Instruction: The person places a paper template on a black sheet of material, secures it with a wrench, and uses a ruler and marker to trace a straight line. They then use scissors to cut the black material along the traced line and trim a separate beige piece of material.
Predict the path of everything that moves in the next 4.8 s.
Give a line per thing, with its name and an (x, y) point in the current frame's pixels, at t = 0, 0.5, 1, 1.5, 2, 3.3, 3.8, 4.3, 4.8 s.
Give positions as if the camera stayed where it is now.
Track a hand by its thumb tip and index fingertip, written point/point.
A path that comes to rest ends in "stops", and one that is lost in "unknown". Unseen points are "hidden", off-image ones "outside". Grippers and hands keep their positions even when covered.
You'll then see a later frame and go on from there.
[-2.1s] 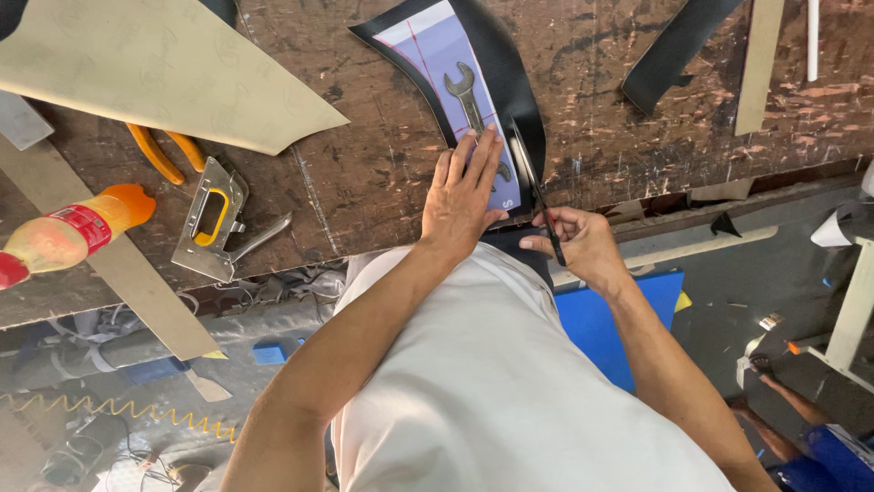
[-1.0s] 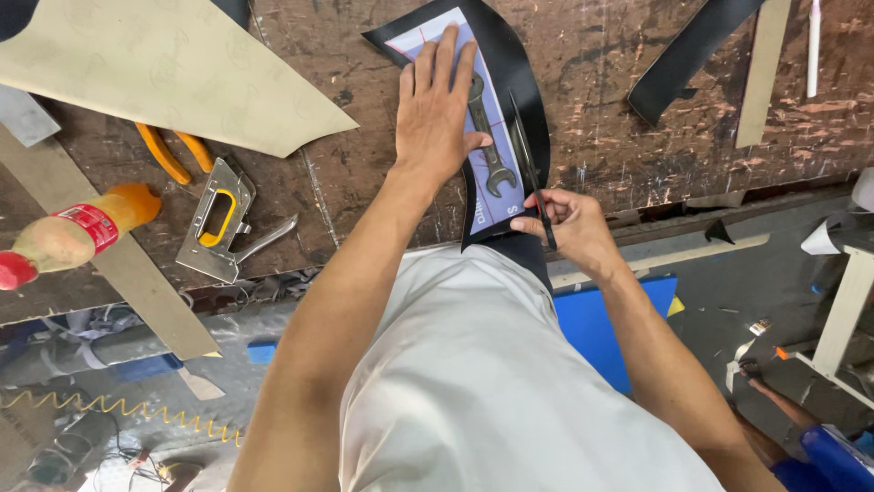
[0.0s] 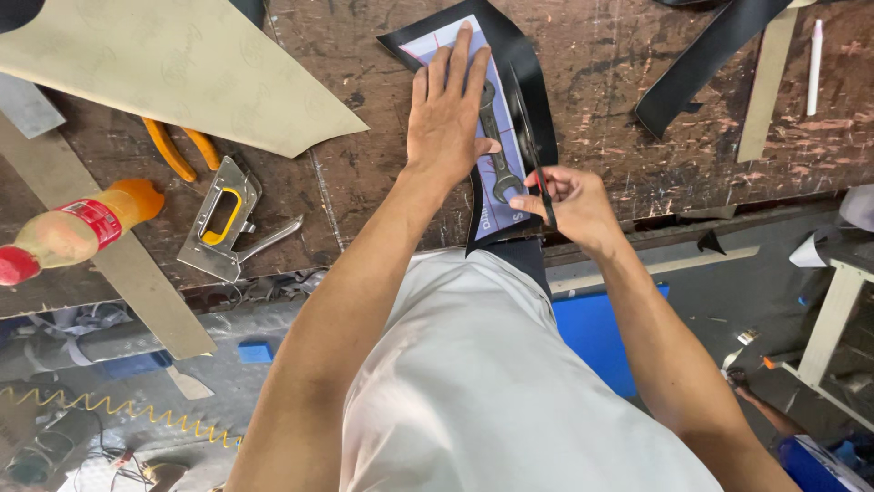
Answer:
scissors with red and black handles: (535, 157) (534, 142) (536, 126) (537, 114) (537, 102) (597, 211) (614, 176) (621, 133) (621, 133)
curved black leather piece with beige backing: (505, 126) (502, 126) (500, 124) (500, 122) (499, 123) (499, 128) (499, 128) (499, 128) (486, 125)
left hand: (494, 151)/(481, 47) (495, 152)/(477, 41) (492, 150)/(475, 39) (492, 151)/(472, 37) (493, 152)/(472, 37) (492, 153)/(485, 47) (478, 146)/(499, 128) unknown
right hand: (515, 203)/(527, 190) (515, 191)/(527, 180) (519, 180)/(528, 167) (523, 170)/(533, 153) (522, 159)/(535, 140) (552, 256)/(561, 251) (578, 219)/(621, 191) (561, 181)/(582, 152) (494, 137)/(510, 109)

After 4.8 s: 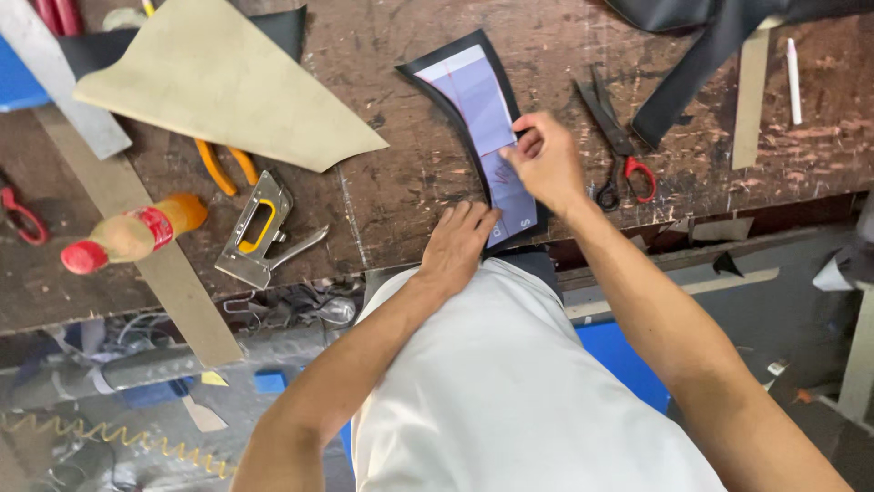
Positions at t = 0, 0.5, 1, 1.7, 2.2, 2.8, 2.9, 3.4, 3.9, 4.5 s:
scissors with red and black handles: (619, 142) (619, 142) (619, 142) (619, 142) (619, 142) (619, 142) (619, 142) (619, 145) (619, 148) (593, 212)
curved lavender paper template: (492, 138) (478, 155) (623, 25) (623, 29) (623, 29) (623, 29) (623, 29) (623, 29) hidden hidden
curved black leather piece with beige backing: (493, 139) (483, 139) (477, 172) (460, 148) (459, 149) (461, 149) (460, 148) (460, 147) (464, 154) (463, 155)
left hand: (475, 240)/(496, 212) (473, 250)/(481, 235) (469, 214)/(465, 211) (427, 152)/(420, 157) (415, 141)/(408, 151) (416, 140)/(404, 146) (423, 146)/(414, 148) (476, 170)/(477, 147) (499, 184)/(487, 136) (493, 179)/(483, 127)
right hand: (502, 152)/(514, 126) (495, 174)/(486, 150) (624, 51)/(666, 11) (454, 223)/(448, 181) (451, 225)/(446, 180) (450, 227)/(446, 179) (451, 227)/(447, 179) (477, 221)/(476, 185) (610, 205)/(626, 172) (577, 261)/(601, 216)

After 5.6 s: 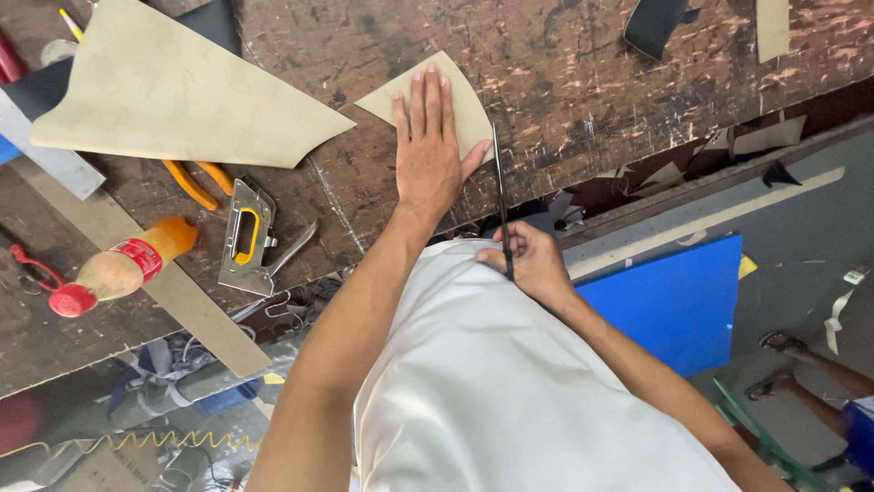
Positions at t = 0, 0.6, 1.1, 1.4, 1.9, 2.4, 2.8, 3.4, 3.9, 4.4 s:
scissors with red and black handles: (503, 208) (505, 222) (503, 227) (503, 227) (503, 225) (509, 222) (521, 215) (530, 215) (497, 225) (502, 223)
left hand: (488, 143)/(439, 79) (491, 151)/(439, 79) (490, 152)/(438, 80) (491, 151)/(437, 78) (491, 151)/(437, 78) (492, 151)/(439, 78) (491, 151)/(439, 79) (461, 173)/(439, 77) stops
right hand: (479, 257)/(497, 246) (475, 265)/(490, 262) (476, 274)/(491, 269) (475, 276)/(494, 272) (473, 275)/(498, 272) (478, 268)/(495, 266) (506, 265)/(523, 259) (518, 265)/(541, 257) (511, 276)/(535, 248) (514, 275)/(538, 248)

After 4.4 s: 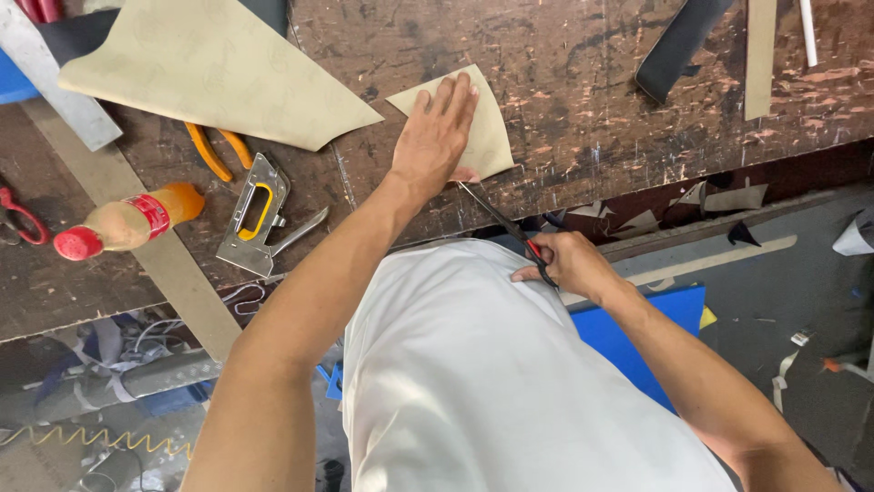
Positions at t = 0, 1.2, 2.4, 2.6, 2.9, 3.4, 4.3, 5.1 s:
scissors with red and black handles: (511, 230) (519, 232) (523, 235) (581, 236) (698, 137) (759, 68) (768, 68) (768, 68)
curved black leather piece with beige backing: (462, 123) (461, 122) (461, 124) (465, 125) (472, 125) (445, 120) (571, 113) (568, 121)
left hand: (471, 183)/(469, 87) (470, 187)/(469, 88) (469, 186)/(469, 90) (472, 150)/(469, 85) (460, 110)/(444, 69) (443, 117)/(421, 113) (540, 150)/(526, 92) (538, 172)/(544, 109)
right hand: (514, 282)/(538, 260) (532, 279)/(534, 263) (547, 277)/(556, 248) (588, 266)/(591, 230) (672, 184)/(706, 164) (744, 134)/(781, 101) (627, 132)/(628, 114) (607, 157)/(620, 129)

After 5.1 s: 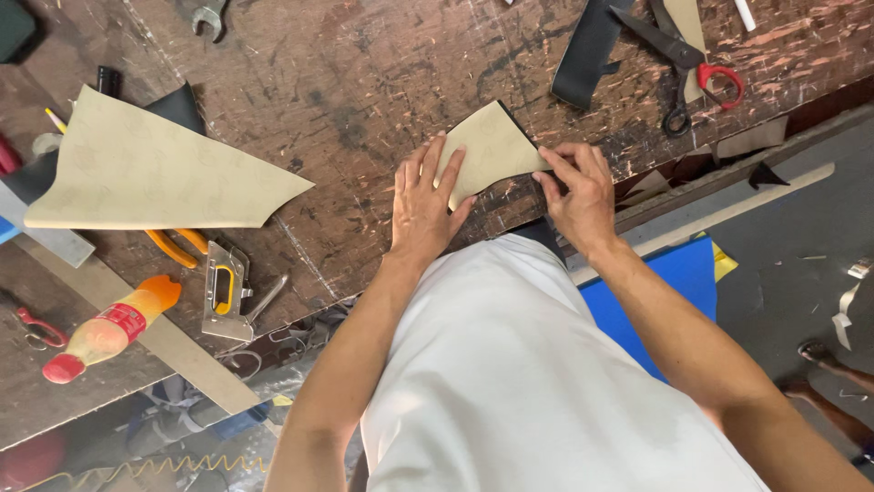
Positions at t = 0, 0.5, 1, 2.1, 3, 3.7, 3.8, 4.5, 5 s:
curved black leather piece with beige backing: (489, 150) (485, 162) (474, 163) (449, 169) (446, 169) (453, 170) stops
left hand: (473, 203)/(459, 146) (489, 222)/(463, 187) (451, 162)/(443, 133) (410, 179)/(406, 168) (405, 192)/(401, 176) (448, 180)/(442, 140) (448, 179)/(442, 136) (463, 181)/(449, 135) (465, 180)/(447, 131)
right hand: (537, 177)/(541, 150) (516, 137)/(515, 109) (476, 217)/(480, 166) (463, 226)/(462, 172) (465, 219)/(462, 171) (465, 219)/(462, 172) (466, 219)/(462, 172) (467, 223)/(472, 171) (468, 227)/(472, 174)

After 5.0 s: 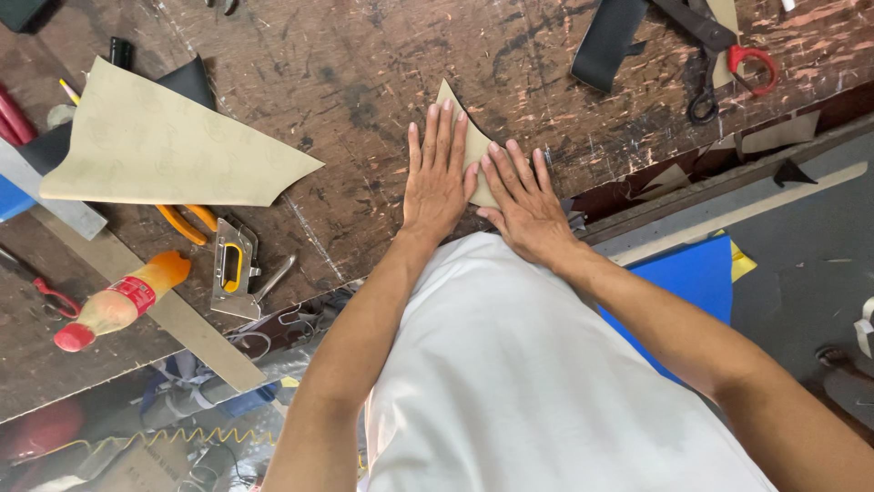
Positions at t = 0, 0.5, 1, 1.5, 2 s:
scissors with red and black handles: (718, 38) (718, 38) (717, 42) (706, 99) (558, 142)
left hand: (477, 164)/(460, 113) (488, 170)/(467, 135) (486, 175)/(466, 134) (487, 174)/(468, 134) (480, 164)/(473, 126)
right hand: (479, 213)/(485, 158) (694, 104)/(739, 56) (716, 116)/(735, 69) (699, 169)/(719, 109) (558, 201)/(574, 153)

